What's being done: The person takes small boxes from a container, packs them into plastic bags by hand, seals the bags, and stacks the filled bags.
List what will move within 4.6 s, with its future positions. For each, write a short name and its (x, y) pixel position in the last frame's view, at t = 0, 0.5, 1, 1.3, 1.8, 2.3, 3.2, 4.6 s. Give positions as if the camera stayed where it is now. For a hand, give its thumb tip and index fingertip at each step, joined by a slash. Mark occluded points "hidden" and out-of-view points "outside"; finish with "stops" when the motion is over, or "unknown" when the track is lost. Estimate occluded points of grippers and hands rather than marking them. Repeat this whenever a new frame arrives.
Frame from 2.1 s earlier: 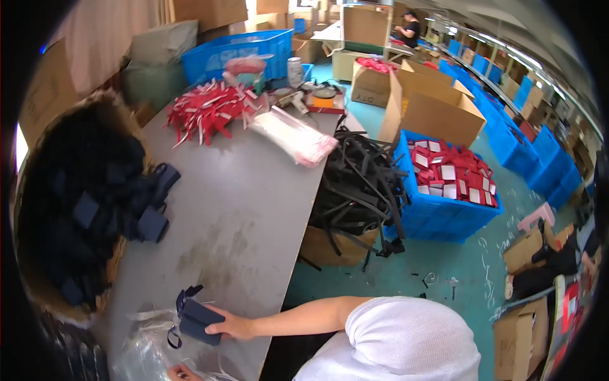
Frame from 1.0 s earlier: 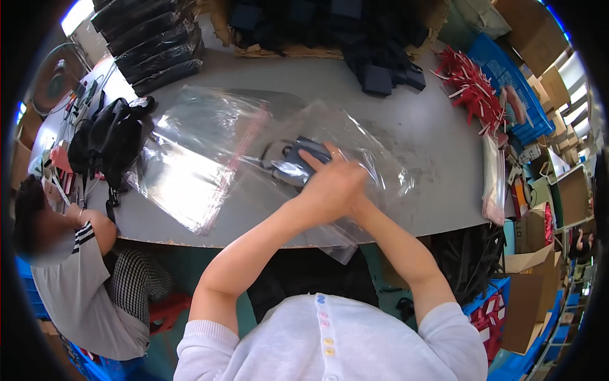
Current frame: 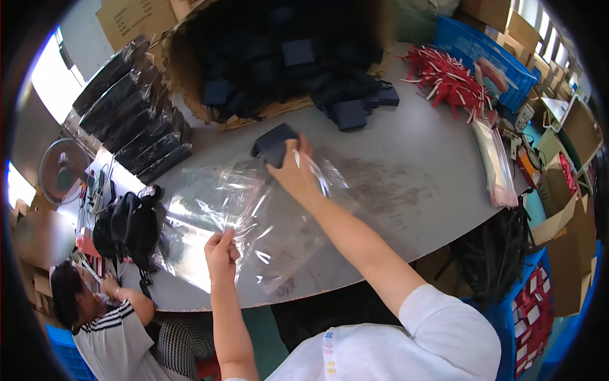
stack of navy gift boxes with ribbon handles: (276, 146) (267, 167) stops
left hand: (232, 229)/(231, 236) (221, 222)/(217, 215) (323, 104)/(319, 96) (317, 102)/(314, 99) (315, 98)/(315, 94) (313, 93)/(312, 94) (312, 99)/(312, 97) (318, 101)/(316, 100)
right hand: (273, 167)/(292, 142) (361, 147)/(358, 146) (383, 87)/(386, 88) (390, 69)/(394, 71) (377, 66)/(384, 72) (378, 67)/(384, 73) (381, 70)/(383, 71) (382, 71)/(383, 73)

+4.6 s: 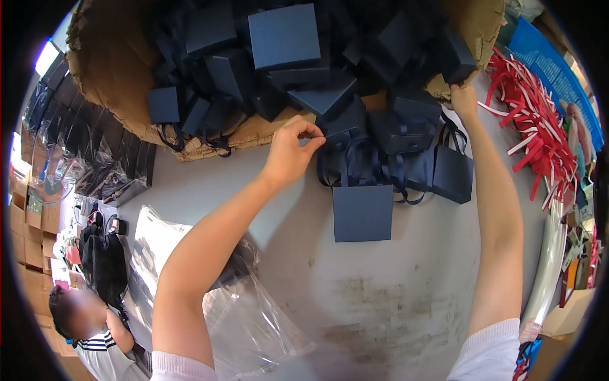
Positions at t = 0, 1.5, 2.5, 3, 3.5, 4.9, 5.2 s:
left hand: (324, 140)/(320, 136) outside outside outside (308, 197)/(285, 165) outside/(316, 378) outside
right hand: (453, 82)/(454, 84) (476, 138)/(473, 141) (321, 176)/(314, 169) (487, 328)/(494, 310) outside outside unknown

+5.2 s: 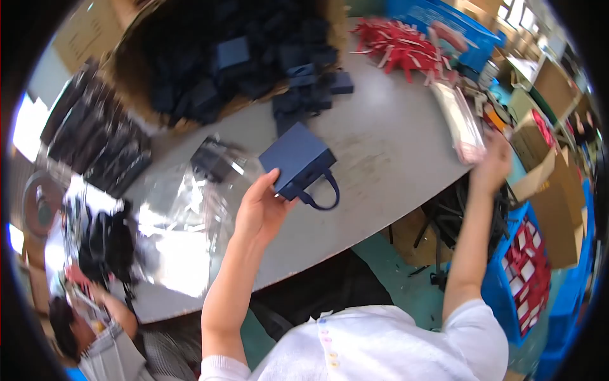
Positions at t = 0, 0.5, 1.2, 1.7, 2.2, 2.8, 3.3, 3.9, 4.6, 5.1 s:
clear plastic bag: (221, 198) (221, 198) (221, 198) (221, 198) (221, 198) (233, 197) (228, 201) (235, 200) (230, 201) (230, 201)
navy gift box with ribbon handles: (298, 160) (303, 182) (287, 203) (314, 227) (306, 214) (314, 222) (322, 211) (346, 159) (372, 166) (359, 178)
navy gift box with ribbon handles: (289, 121) (289, 121) (289, 121) (289, 121) (324, 128) (318, 203) (323, 195) (345, 141) (384, 133) (375, 141)
left hand: (273, 169)/(281, 166) (301, 204)/(279, 187) (284, 222)/(264, 197) (311, 220)/(313, 203) (251, 250)/(244, 236) (222, 228)/(221, 225) (215, 228)/(212, 225) (208, 220)/(201, 212) (345, 198)/(342, 194) (337, 177)/(327, 168)
right hand: (499, 137)/(495, 133) (362, 210)/(361, 207) (521, 194)/(518, 196) (322, 146)/(329, 134) (323, 141)/(328, 99) (339, 228)/(314, 198) (341, 216)/(316, 181) (357, 159)/(335, 132) (396, 149)/(377, 144) (386, 156)/(365, 153)

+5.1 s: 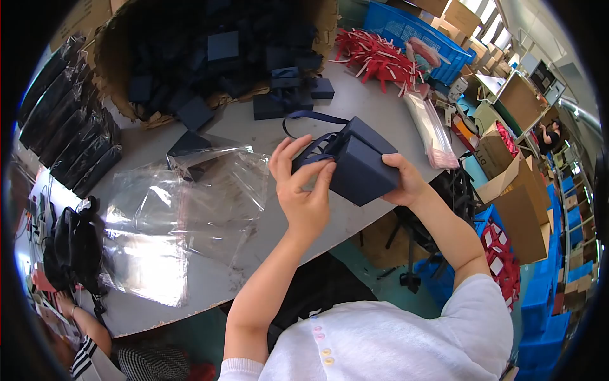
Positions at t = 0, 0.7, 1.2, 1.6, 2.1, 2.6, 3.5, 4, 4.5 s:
clear plastic bag: (221, 195) (221, 195) (221, 195) (221, 195) (221, 195) (221, 195) (221, 195) (209, 203) (197, 205)
navy gift box with ribbon handles: (361, 173) (320, 184) (311, 187) (316, 178) (287, 202) (282, 208) (347, 149) (311, 164) (184, 207)
navy gift box with ribbon handles: (371, 141) (330, 152) (319, 154) (326, 148) (295, 169) (291, 174) (345, 131) (302, 139) (182, 189)
left hand: (340, 171)/(332, 163) (307, 209)/(298, 197) (292, 176)/(283, 171) (109, 299)/(99, 290) (263, 232)/(247, 219) (245, 195)/(241, 196) (219, 248)/(200, 217) (194, 234)/(194, 237) (214, 240)/(209, 246)
right hand: (385, 154)/(358, 152) (347, 162)/(318, 164) (336, 165)/(304, 170) (346, 158)/(312, 164) (316, 175)/(281, 185) (312, 183)/(276, 192) (367, 152)/(344, 122) (344, 164)/(311, 148) (188, 222)/(175, 189)

